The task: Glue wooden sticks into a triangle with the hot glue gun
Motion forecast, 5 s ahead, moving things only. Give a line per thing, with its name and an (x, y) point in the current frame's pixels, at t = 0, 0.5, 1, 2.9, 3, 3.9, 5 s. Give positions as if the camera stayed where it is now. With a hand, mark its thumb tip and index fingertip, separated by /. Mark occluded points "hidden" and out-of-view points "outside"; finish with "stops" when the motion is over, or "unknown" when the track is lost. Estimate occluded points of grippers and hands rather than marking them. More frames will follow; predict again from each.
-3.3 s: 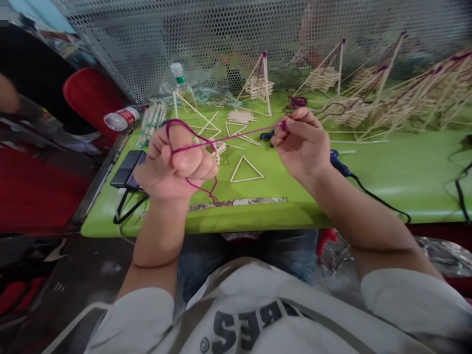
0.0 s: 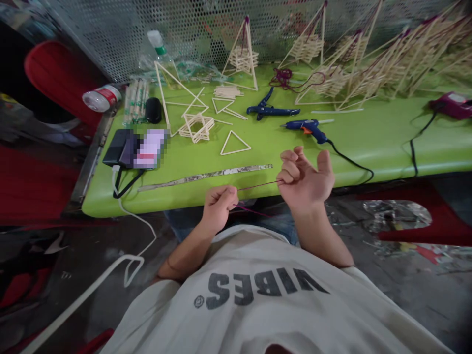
length of purple yarn: (254, 197) (218, 191) (264, 164) hidden (234, 74) stops
left hand: (236, 185)/(223, 206) (193, 163)/(189, 188) (266, 156)/(258, 177) (203, 109)/(202, 121) (205, 111)/(203, 123) (228, 153)/(230, 152) (225, 150)/(226, 156)

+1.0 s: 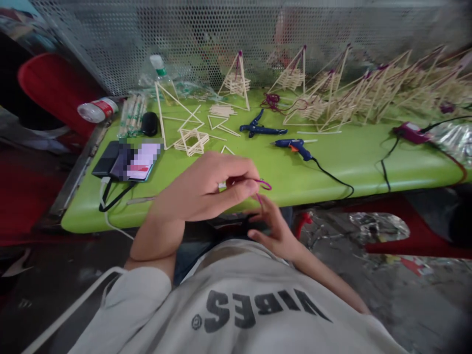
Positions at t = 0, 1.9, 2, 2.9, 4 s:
length of purple yarn: (254, 183) hidden (228, 98) stops
left hand: (255, 176)/(249, 194) (199, 127)/(197, 138) (200, 129)/(198, 140) (221, 168)/(223, 167) (219, 164)/(219, 170)

